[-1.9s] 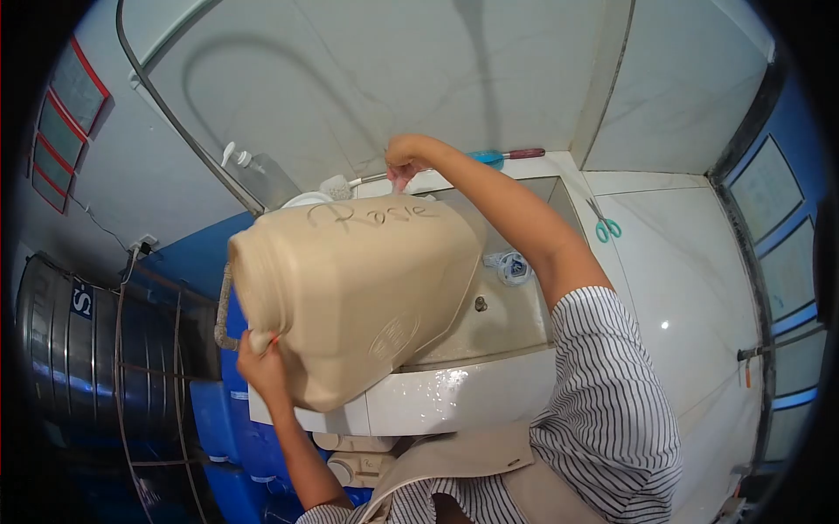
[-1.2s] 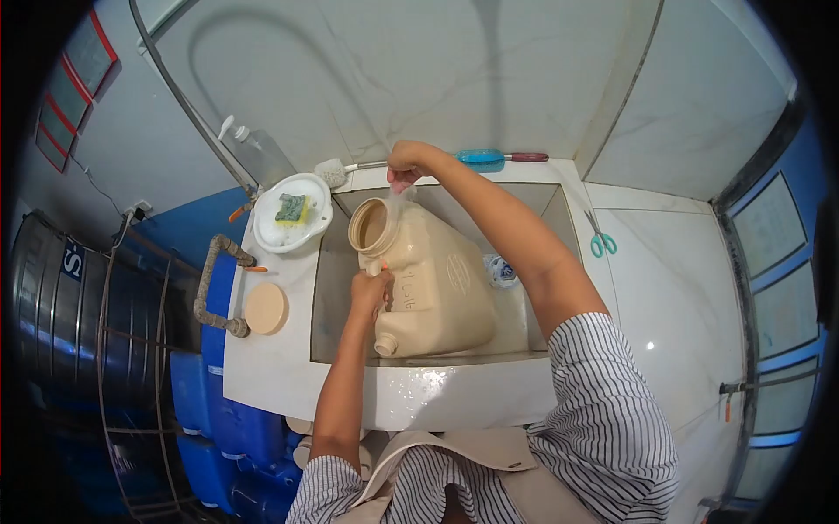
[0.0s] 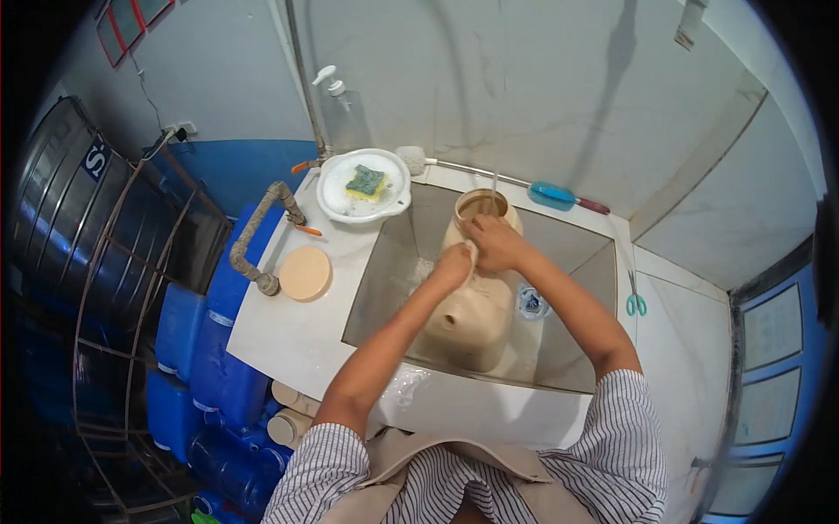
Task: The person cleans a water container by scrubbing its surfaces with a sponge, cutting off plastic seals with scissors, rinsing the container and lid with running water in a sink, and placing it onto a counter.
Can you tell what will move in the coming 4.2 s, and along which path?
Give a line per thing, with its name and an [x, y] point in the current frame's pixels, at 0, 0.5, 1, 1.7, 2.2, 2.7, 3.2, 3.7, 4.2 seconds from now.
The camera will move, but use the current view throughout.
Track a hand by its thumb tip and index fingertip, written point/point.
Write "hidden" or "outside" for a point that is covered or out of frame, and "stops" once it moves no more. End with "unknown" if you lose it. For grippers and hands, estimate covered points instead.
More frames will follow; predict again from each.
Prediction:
beige plastic water container: [475, 291] [438, 213] [400, 202] [380, 233] [449, 242] [589, 274] [554, 276] [493, 295] [483, 289]
left hand: [468, 245]/[467, 257] [382, 284]/[398, 290] [289, 309]/[329, 303] [258, 338]/[290, 325] [218, 300]/[253, 266] [689, 272]/[672, 184] [443, 199]/[423, 173] [477, 275]/[466, 262] [460, 252]/[445, 247]
right hand: [474, 250]/[468, 227] [461, 116]/[461, 78] [467, 75]/[491, 72] [449, 89]/[475, 90] [541, 190]/[551, 174] [555, 287]/[561, 271] [620, 273]/[622, 260] [488, 242]/[487, 225] [488, 198]/[481, 200]

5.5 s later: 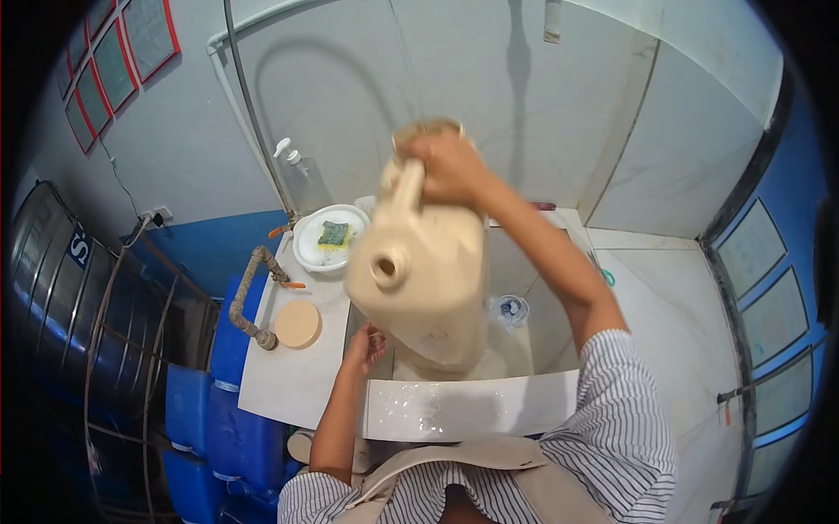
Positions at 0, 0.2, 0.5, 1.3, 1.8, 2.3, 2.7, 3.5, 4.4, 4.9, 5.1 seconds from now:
beige plastic water container: [422, 255] [395, 240] [347, 224] [333, 234] [337, 228] [377, 254] [422, 253] [514, 235] [444, 302] [461, 287] [464, 285]
left hand: [374, 324]/[383, 328] [363, 334]/[380, 328] [258, 349]/[287, 335] [246, 353]/[277, 341] [253, 351]/[280, 339] [280, 360]/[304, 349] [216, 312]/[244, 274] [458, 161]/[427, 138] [413, 286]/[400, 287] [444, 250]/[435, 242] [451, 245]/[439, 243]
right hand: [411, 184]/[408, 159] [399, 123]/[408, 106] [393, 111]/[410, 103] [378, 123]/[398, 116] [375, 118]/[396, 115] [389, 134]/[408, 129] [500, 210]/[498, 198] [551, 254]/[550, 240] [438, 221]/[434, 223] [430, 209]/[425, 213] [429, 204]/[425, 210]

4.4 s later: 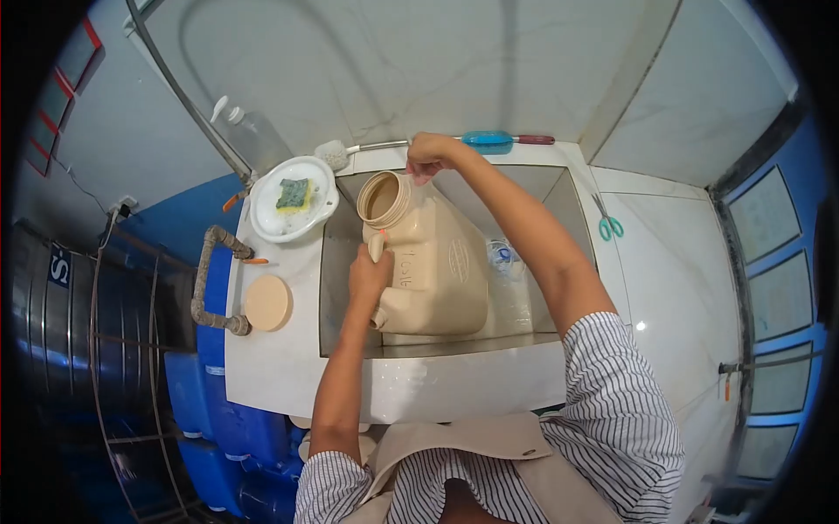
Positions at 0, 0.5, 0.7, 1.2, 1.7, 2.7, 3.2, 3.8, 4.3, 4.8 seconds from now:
beige plastic water container: [426, 265] [448, 247] [453, 245] [449, 257] [367, 192] [365, 235] [447, 174] [552, 184] stops
left hand: [388, 250]/[373, 250] [422, 202]/[411, 192] [430, 196]/[416, 193] [403, 239]/[411, 248] [340, 308]/[359, 301] [268, 375]/[292, 356] [201, 243]/[213, 229] [219, 237]/[222, 242] [225, 246]/[224, 241] [235, 248]/[227, 241]
right hand: [411, 168]/[407, 171] [400, 156]/[393, 161] [398, 150]/[393, 157] [429, 230]/[419, 198] [324, 68]/[326, 33] [352, 93]/[379, 83] [512, 223]/[501, 214] [506, 250]/[497, 242] stops

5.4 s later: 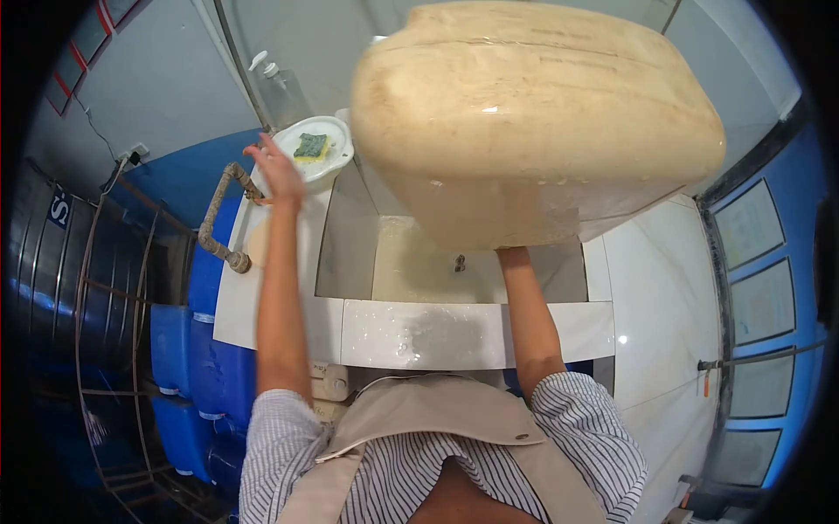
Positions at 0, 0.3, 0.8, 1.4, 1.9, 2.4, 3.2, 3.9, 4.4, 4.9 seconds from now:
beige plastic water container: [531, 131] [564, 142] [508, 181] [492, 262] [483, 272] stops
large round beige lid: [264, 242] [264, 242] [275, 239] [309, 215] [382, 151] [425, 171] [422, 146] [440, 140] [444, 176] [429, 163]
small beige screw cap: hidden hidden hidden [318, 239] [384, 240] [384, 240] hidden hidden hidden hidden
left hand: [281, 156]/[282, 142] [302, 160]/[319, 147] [294, 248]/[266, 219] [309, 215]/[298, 196] [358, 146]/[390, 148] [422, 153]/[429, 156] [394, 265]/[401, 258] [432, 165]/[437, 164] [425, 161]/[436, 164] [424, 138]/[430, 145]
right hand: [503, 193]/[498, 181] [520, 204]/[516, 189] [590, 221]/[587, 205] [541, 254]/[548, 236] [425, 111]/[424, 118] [418, 118]/[412, 123] [432, 182]/[428, 178] [447, 173]/[441, 166] [454, 150]/[447, 159] [420, 120]/[412, 123]

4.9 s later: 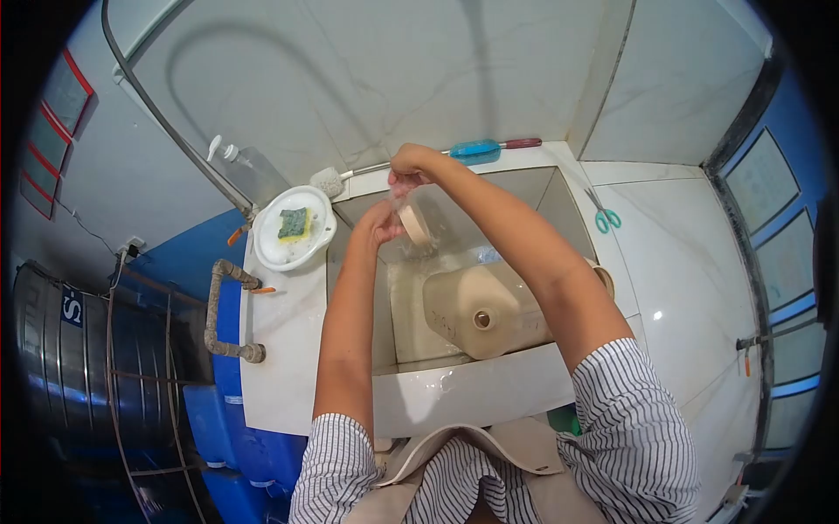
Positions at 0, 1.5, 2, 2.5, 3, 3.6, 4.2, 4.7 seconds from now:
large round beige lid: [416, 223] [393, 183] [469, 188] [518, 226] [513, 231] [507, 235] [505, 239] [424, 212]
small beige screw cap: hidden hidden [429, 192] [483, 316] [490, 318] [477, 317] [487, 316] hidden
left hand: [405, 192]/[414, 197] [249, 221]/[246, 218] [425, 187]/[431, 192] [498, 321]/[481, 315] [516, 328]/[503, 305] [500, 319]/[480, 319] [504, 326]/[484, 307] [484, 306]/[472, 335]
right hand: [394, 177]/[387, 182] [412, 216]/[396, 211] [483, 175]/[483, 167] [548, 222]/[534, 219] [542, 223]/[529, 221] [537, 225]/[524, 222] [538, 224]/[522, 221] [436, 239]/[427, 236]

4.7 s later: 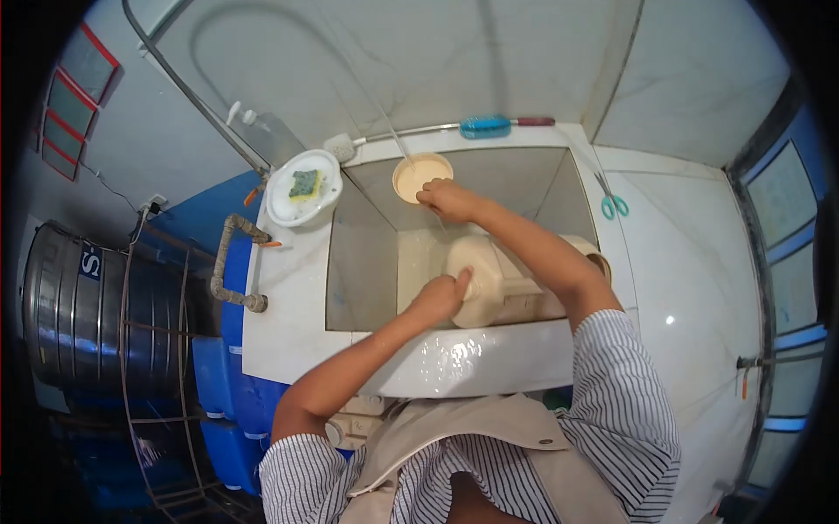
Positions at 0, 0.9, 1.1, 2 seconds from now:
beige plastic water container: [514, 280] [514, 280] [514, 280] [495, 234]
large round beige lid: [422, 178] [405, 146] [402, 148] [709, 377]
left hand: [469, 273]/[454, 301] [477, 304]/[467, 287] [487, 293]/[471, 279] [495, 228]/[504, 212]
right hand: [432, 205]/[424, 202] [418, 179]/[409, 178] [418, 178]/[410, 176] [731, 384]/[726, 368]

